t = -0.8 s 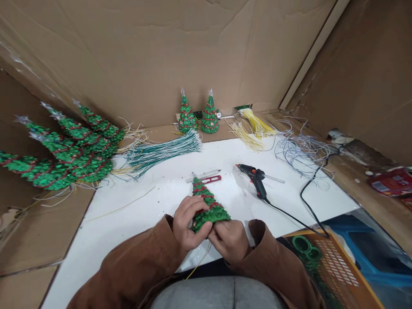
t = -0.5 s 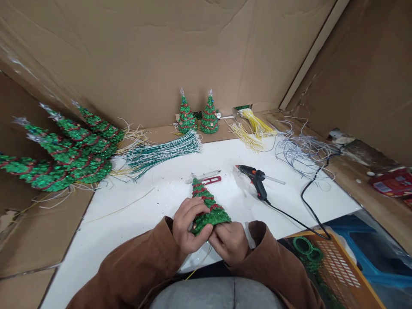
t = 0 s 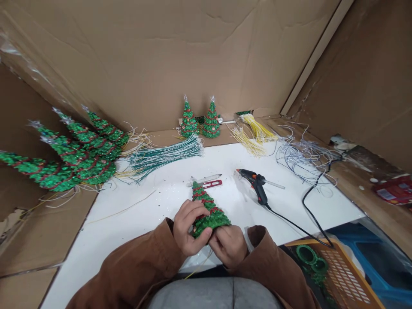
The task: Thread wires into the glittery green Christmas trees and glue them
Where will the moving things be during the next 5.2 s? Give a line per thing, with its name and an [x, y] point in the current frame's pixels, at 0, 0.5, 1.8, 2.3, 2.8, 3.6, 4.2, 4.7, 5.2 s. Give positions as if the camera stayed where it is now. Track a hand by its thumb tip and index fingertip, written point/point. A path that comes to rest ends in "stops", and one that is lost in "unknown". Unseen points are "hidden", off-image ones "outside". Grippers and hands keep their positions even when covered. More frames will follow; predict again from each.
glittery green Christmas tree with red garland: [209, 210] [207, 209] [200, 214] stops
white pen-shaped tool: [210, 178] [210, 178] [205, 181] [210, 186] [200, 196] [195, 198] [210, 204] [220, 206] [222, 208]
left hand: [209, 228]/[210, 215] [209, 228]/[208, 212] [209, 232]/[204, 213] stops
right hand: [213, 233]/[215, 246] [213, 232]/[217, 249] [211, 179]/[207, 179] [214, 198]/[215, 199] [204, 210]/[205, 214] [201, 212]/[205, 217] [209, 215]/[212, 220] [211, 211]/[216, 211] [216, 207]/[223, 205]

